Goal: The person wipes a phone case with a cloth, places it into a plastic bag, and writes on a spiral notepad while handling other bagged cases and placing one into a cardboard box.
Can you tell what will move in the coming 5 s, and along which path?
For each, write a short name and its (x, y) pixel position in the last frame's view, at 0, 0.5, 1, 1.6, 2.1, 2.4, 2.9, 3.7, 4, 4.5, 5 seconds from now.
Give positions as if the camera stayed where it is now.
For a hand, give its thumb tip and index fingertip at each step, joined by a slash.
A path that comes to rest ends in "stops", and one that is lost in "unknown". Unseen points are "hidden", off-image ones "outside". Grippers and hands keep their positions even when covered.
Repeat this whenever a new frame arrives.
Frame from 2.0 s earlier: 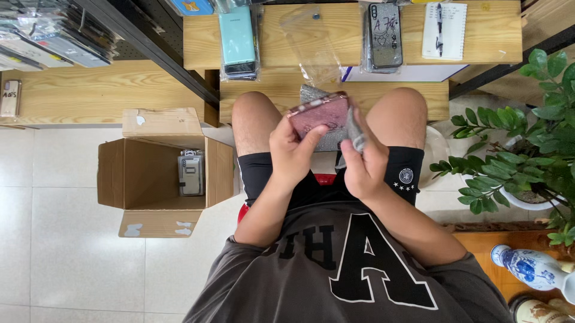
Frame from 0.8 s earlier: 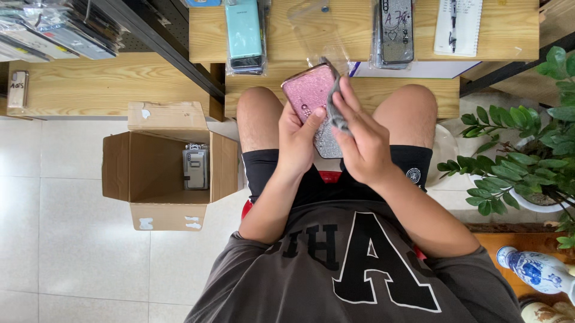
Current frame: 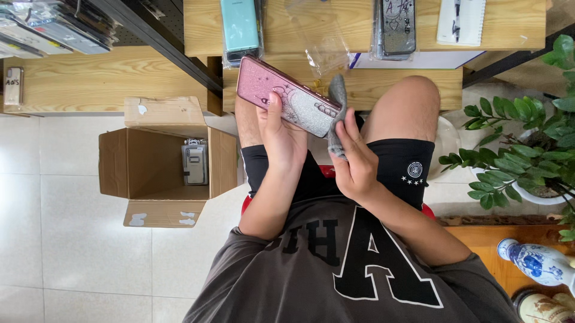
pink and silver glitter phone case: (289, 97) (294, 96) (285, 96) (291, 96) (336, 87) (355, 105) (324, 108) (316, 103) (326, 104) (319, 94) (315, 105)
gray cleaning cloth: (337, 115) (336, 118) (323, 145) (329, 144) (382, 113) (412, 92) (349, 107) (349, 147) (378, 104) (344, 92) (331, 146)
left hand: (273, 96)/(272, 91) (280, 96)/(283, 90) (272, 95)/(275, 89) (276, 97)/(278, 91) (315, 113)/(321, 96) (325, 129)/(333, 96) (325, 106)/(319, 95) (314, 102)/(306, 89) (327, 108)/(318, 81) (306, 114)/(326, 93) (292, 91)/(302, 77)
right hand: (334, 151)/(339, 127) (333, 149)/(336, 129) (324, 160)/(327, 137) (328, 150)/(335, 128) (387, 93)/(403, 73) (401, 83)/(408, 67) (345, 139)/(353, 109) (354, 149)/(350, 135) (396, 121)/(388, 125) (316, 151)/(309, 121) (331, 187)/(318, 167)

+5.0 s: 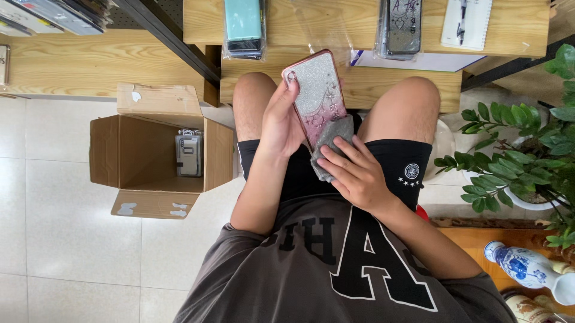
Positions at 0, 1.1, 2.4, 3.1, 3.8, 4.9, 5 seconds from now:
pink and silver glitter phone case: (318, 100) (356, 129) (355, 122) (342, 108) (360, 126) (371, 122) (365, 118)
gray cleaning cloth: (332, 144) (397, 124) (395, 103) (392, 177) (394, 185) stops
clear plastic zip bag: (323, 29) (323, 29) (323, 29) (323, 29) (323, 29) (325, 85) (328, 99)
left hand: (295, 85)/(306, 71) (344, 144)/(360, 128) (342, 133)/(353, 121) (331, 127)/(342, 111) (356, 107)/(360, 101) (313, 118)/(315, 102) (317, 133)/(320, 118)
right hand: (330, 185)/(317, 164) (417, 157)/(409, 126) (422, 116)/(413, 113) (421, 166)/(417, 163) (370, 145)/(369, 124) (386, 138)/(378, 132) (379, 137)/(371, 130)

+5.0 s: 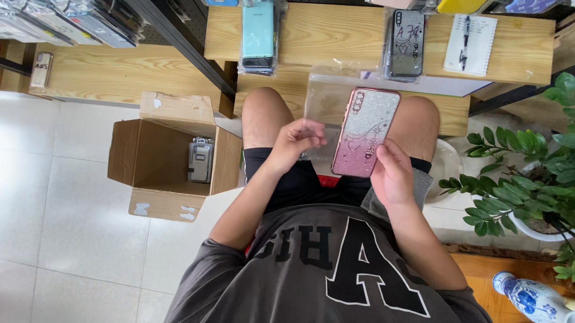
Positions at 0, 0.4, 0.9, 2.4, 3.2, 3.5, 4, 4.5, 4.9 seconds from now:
pink and silver glitter phone case: (366, 133) (354, 152) (340, 179) (341, 134) (345, 126) (344, 133) (328, 181) (316, 196) (317, 199)
clear plastic zip bag: (331, 112) (316, 138) (302, 172) (310, 201) (309, 210) (303, 208) (309, 210) (310, 202) (313, 202)
left hand: (320, 145)/(324, 131) (319, 170)/(331, 160) (310, 157)/(308, 151) (315, 182)/(308, 179) (319, 178)/(314, 172) (312, 175)/(309, 168) (324, 180)/(320, 172) (319, 174)/(312, 163) (313, 179)/(303, 169)
right hand: (379, 151)/(372, 145) (368, 171)/(360, 163) (359, 197)/(352, 191) (360, 158)/(359, 152) (354, 157)/(347, 145) (345, 168)/(346, 152) (353, 158)/(346, 143) (324, 200)/(322, 177) (340, 186)/(353, 153)

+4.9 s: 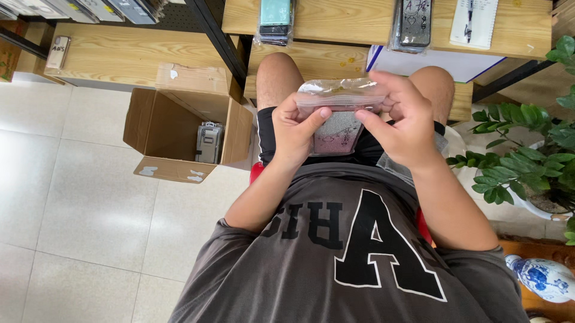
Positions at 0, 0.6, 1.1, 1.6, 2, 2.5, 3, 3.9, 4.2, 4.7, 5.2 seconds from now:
pink and silver glitter phone case: (337, 131) (337, 142) (345, 142) (344, 143) (345, 146) (345, 146) hidden hidden hidden hidden hidden
clear plastic zip bag: (337, 118) (339, 126) (346, 128) (346, 132) (346, 135) (346, 136) (347, 132) (344, 145) (341, 156) (344, 159) (342, 150)
left hand: (333, 112)/(323, 104) (346, 118)/(341, 110) (350, 133)/(345, 123) (348, 133)/(344, 125) (355, 138)/(350, 128) (352, 138)/(349, 133) (344, 135)/(346, 134) (344, 146)/(346, 147) (336, 157)/(341, 159) (344, 162)/(346, 163) (334, 157)/(332, 157)
right hand: (360, 115)/(375, 76) (356, 119)/(358, 113) (364, 126)/(366, 120) (362, 125)/(363, 121) (356, 131)/(360, 129) (356, 133)/(356, 135) (358, 129)/(354, 133) (350, 134)/(352, 151) (355, 147)/(356, 164) (352, 155)/(356, 168) (356, 154)/(357, 158)

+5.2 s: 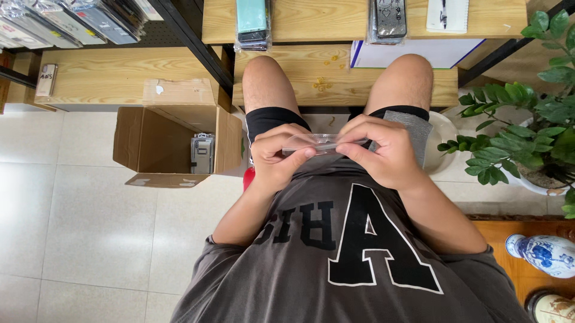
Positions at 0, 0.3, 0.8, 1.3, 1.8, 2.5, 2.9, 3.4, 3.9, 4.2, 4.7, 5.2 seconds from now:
pink and silver glitter phone case: hidden (327, 162) (326, 150) (320, 141) (355, 83) (393, 10) (389, 16) (378, 16) (314, 79) (292, 103) (290, 90) (309, 100)
clear plastic zip bag: (325, 145) (326, 150) (325, 140) (321, 129) (351, 78) (390, 9) (387, 15) (377, 14) (315, 70) (291, 100) (285, 83) (307, 93)
stack of bagged phone cases: (388, 19) (388, 19) (388, 19) (388, 19) (388, 19) (388, 19) (386, 15) (376, 13) (315, 60) (289, 88) (296, 75) (316, 83)
left hand: (316, 153)/(315, 153) (319, 153)/(318, 152) (311, 141)/(312, 145) (300, 89)/(307, 105) (316, 53)/(322, 56) (341, 100)/(343, 100) (350, 104)/(352, 104) (339, 95)/(338, 91) (311, 79)/(288, 49) (287, 109)/(258, 72) (282, 86)/(296, 79) (303, 90)/(322, 90)
right hand: (338, 147)/(340, 151) (342, 146)/(345, 150) (349, 138)/(349, 143) (350, 112)/(346, 110) (374, 91)/(366, 88) (410, 6)/outside (400, 21)/(407, 12) (389, 28)/(389, 12) (318, 100)/(320, 65) (286, 126)/(288, 102) (302, 110)/(313, 66) (328, 101)/(330, 72)

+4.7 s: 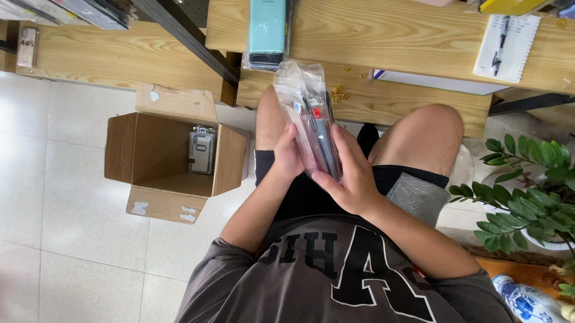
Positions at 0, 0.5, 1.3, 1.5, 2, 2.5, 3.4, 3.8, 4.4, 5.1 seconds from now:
pink and silver glitter phone case: (304, 140) (324, 154) (321, 154) (321, 152) (310, 157) (258, 125) (282, 127) (293, 121) (315, 135) (320, 134)
clear plastic zip bag: (299, 130) (322, 145) (319, 146) (320, 146) (307, 148) (255, 117) (280, 121) (291, 112) (316, 125) (320, 123)
stack of bagged phone cases: (313, 127) (336, 142) (337, 143) (336, 142) (322, 143) (271, 122) (296, 121) (305, 111) (330, 123) (333, 121)
yellow rubber band: hidden hidden hidden hidden hidden hidden (340, 89) (345, 89) (354, 129) (390, 135)
left hand: (295, 127)/(312, 115) (318, 132)/(339, 134) (314, 135)/(334, 139) (314, 134)/(335, 137) (305, 134)/(318, 124) (251, 131)/(288, 112) (277, 105)/(298, 95) (282, 103)/(301, 96) (311, 112)/(332, 126) (319, 118)/(327, 102)
right hand: (314, 178)/(335, 131) (345, 170)/(353, 138) (349, 165)/(336, 153) (333, 173)/(336, 151) (336, 179)/(327, 161) (341, 95)/(342, 92) (338, 85)/(340, 81) (350, 87)/(355, 80) (359, 125)/(362, 114) (390, 134)/(410, 96)

